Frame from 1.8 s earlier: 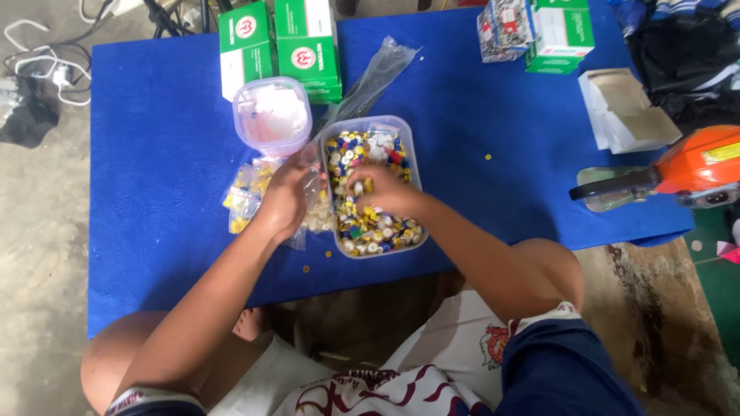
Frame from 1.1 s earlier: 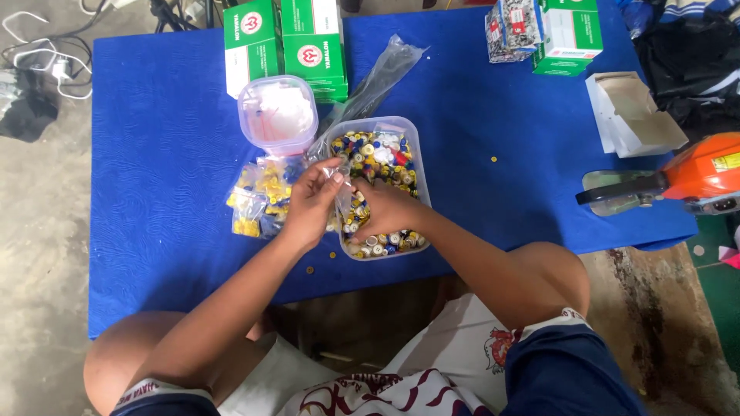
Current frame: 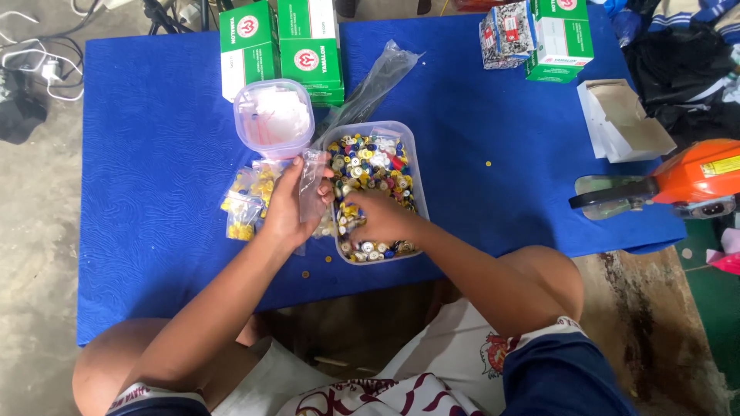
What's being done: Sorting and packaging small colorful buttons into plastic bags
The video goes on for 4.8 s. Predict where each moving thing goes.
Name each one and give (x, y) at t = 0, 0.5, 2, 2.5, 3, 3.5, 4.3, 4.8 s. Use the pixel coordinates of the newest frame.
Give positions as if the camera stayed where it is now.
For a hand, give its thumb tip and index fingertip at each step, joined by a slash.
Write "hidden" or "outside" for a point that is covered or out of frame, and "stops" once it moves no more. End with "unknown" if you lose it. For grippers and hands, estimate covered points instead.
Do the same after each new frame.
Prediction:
small clear zip bag: (312, 180) (325, 181) (335, 180) (359, 186) (334, 178) (329, 172) (337, 179) (344, 188)
left hand: (299, 158)/(327, 155) (319, 165)/(330, 170) (333, 176)/(337, 158) (360, 194)/(361, 172) (329, 173)/(334, 155) (335, 178)/(329, 148) (343, 188)/(341, 161) (356, 199)/(353, 169)
right hand: (349, 230)/(343, 201) (377, 177)/(371, 153) (374, 172)/(370, 167) (368, 170)/(360, 163) (389, 160)/(381, 140) (351, 196)/(347, 196) (366, 172)/(364, 162) (364, 174)/(361, 164)

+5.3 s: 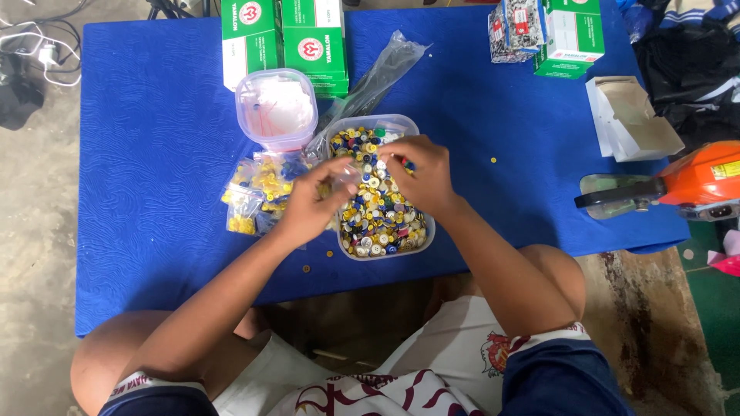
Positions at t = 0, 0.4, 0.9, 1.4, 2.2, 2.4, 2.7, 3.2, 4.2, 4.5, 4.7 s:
small clear zip bag: (346, 180) (329, 166) (331, 168) (338, 174) (350, 187) (351, 188) (350, 190) (351, 189) (319, 165) (323, 174) (327, 174)
blue button: hidden hidden hidden (365, 166) (358, 178) (358, 177) (358, 181) hidden hidden hidden hidden
left hand: (355, 191)/(354, 161) (332, 167)/(328, 141) (332, 169)/(329, 145) (345, 180)/(343, 152) (360, 197)/(359, 167) (361, 196)/(360, 167) (361, 198)/(361, 170) (363, 201)/(362, 170) (313, 158)/(318, 149) (317, 162)/(322, 153) (320, 165)/(325, 156)
right hand: (384, 151)/(376, 151) (361, 200)/(356, 193) (361, 205)/(360, 199) (370, 171)/(363, 161) (358, 178)/(356, 167) (359, 178)/(359, 167) (358, 183)/(360, 174) (358, 189)/(366, 180) (376, 166)/(380, 158) (380, 162)/(379, 157) (373, 159)/(379, 163)

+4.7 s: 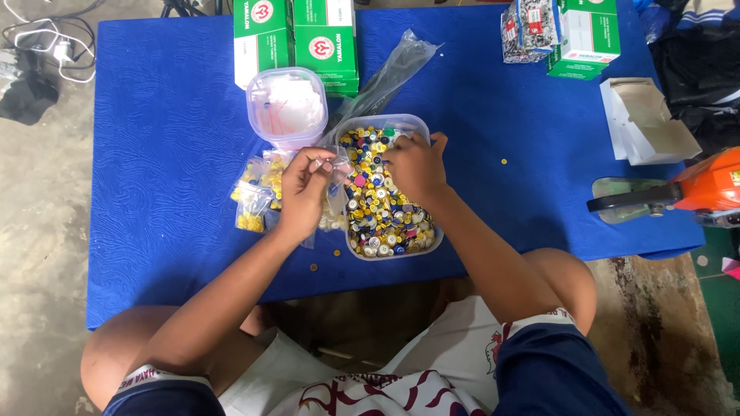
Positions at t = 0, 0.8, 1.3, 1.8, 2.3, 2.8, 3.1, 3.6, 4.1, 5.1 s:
small clear zip bag: (338, 173) (344, 173) (335, 174) (341, 175) (349, 187) (345, 187) (344, 186) (339, 199) (333, 167) (333, 166)
blue button: hidden (381, 155) (364, 176) (375, 156) (357, 177) (349, 182) hidden hidden hidden hidden
left hand: (330, 164)/(335, 155) (360, 188)/(353, 155) (359, 185)/(343, 156) (364, 193)/(348, 146) (371, 197)/(364, 168) (357, 193)/(358, 164) (360, 192)/(356, 163) (357, 197)/(360, 157) (346, 171)/(346, 145) (341, 166)/(342, 148)
right hand: (382, 158)/(389, 163) (380, 164)/(379, 151) (363, 183)/(359, 173) (373, 160)/(370, 149) (354, 179)/(353, 174) (353, 188)/(352, 175) (352, 198)/(348, 186) (343, 192)/(339, 194) (367, 172)/(361, 172) (352, 200)/(349, 192)

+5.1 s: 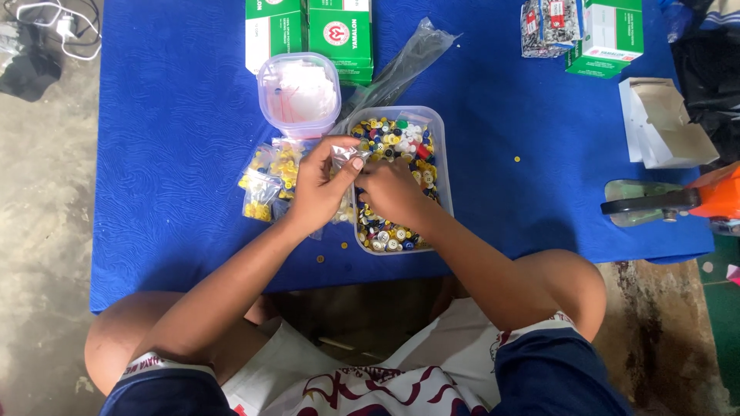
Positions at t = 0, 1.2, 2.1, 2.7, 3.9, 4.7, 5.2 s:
blue button: hidden hidden (393, 144) (373, 146) (371, 141) hidden hidden
left hand: (356, 158)/(358, 140) (363, 164)/(365, 145) (367, 174)/(366, 148) (378, 182)/(367, 149) (379, 173)/(359, 140) (362, 160)/(349, 138) (364, 161)/(352, 139)
right hand: (362, 192)/(358, 184) (361, 201)/(368, 186) (394, 144)/(390, 145) (378, 146)/(372, 146) (380, 137)/(374, 137) (383, 183)/(391, 183) (383, 184)/(393, 189)

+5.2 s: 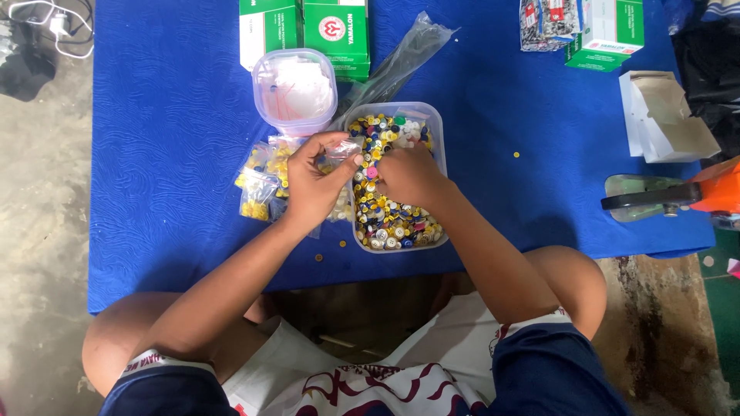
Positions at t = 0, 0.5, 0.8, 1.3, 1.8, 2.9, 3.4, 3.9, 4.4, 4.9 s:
left hand: (360, 158)/(348, 136) (361, 158)/(349, 136) (363, 159)/(351, 137) (362, 158)/(351, 136) (359, 155)/(349, 135) (356, 152)/(346, 129) (359, 153)/(348, 130) (355, 151)/(348, 129) (350, 147)/(344, 127) (351, 144)/(345, 124)
right hand: (380, 180)/(391, 186) (389, 164)/(391, 158) (365, 193)/(354, 148) (399, 159)/(395, 152) (380, 190)/(370, 182) (403, 136)/(399, 114) (386, 151)/(369, 120) (374, 145)/(364, 117) (397, 163)/(360, 158) (392, 167)/(372, 156)

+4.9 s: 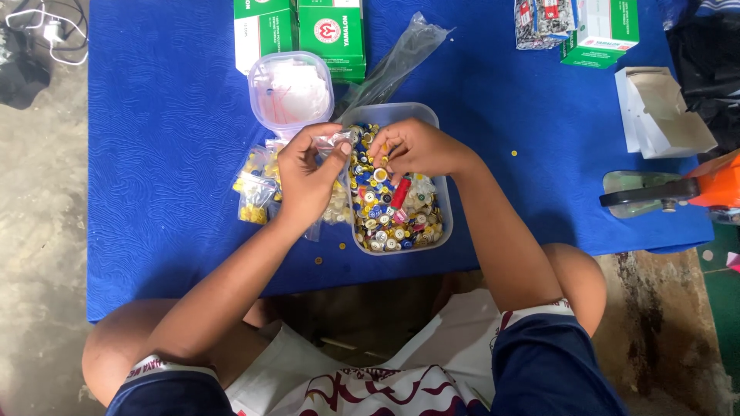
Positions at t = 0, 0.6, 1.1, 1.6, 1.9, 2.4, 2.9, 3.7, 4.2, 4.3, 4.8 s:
small clear zip bag: (333, 143) (333, 144) (337, 145) (341, 151) (348, 152) (353, 153) (366, 165) (333, 136) (336, 137) (336, 136) (356, 151)
blue button: hidden hidden hidden hidden hidden hidden hidden hidden (387, 172) (388, 168) (390, 151)
left hand: (348, 146)/(342, 126) (350, 147)/(342, 127) (353, 151)/(345, 130) (361, 156)/(352, 134) (364, 158)/(357, 137) (368, 163)/(360, 138) (388, 184)/(378, 148) (353, 144)/(338, 121) (354, 144)/(341, 123) (355, 145)/(341, 124) (372, 166)/(364, 139)
right hand: (390, 168)/(369, 157) (396, 173)/(389, 165) (383, 186)/(380, 180) (397, 164)/(395, 163) (410, 174)/(409, 169) (415, 168)/(407, 164) (375, 157)/(377, 139) (388, 178)/(393, 172) (389, 178)/(387, 172) (389, 174)/(385, 167) (391, 154)/(386, 140)

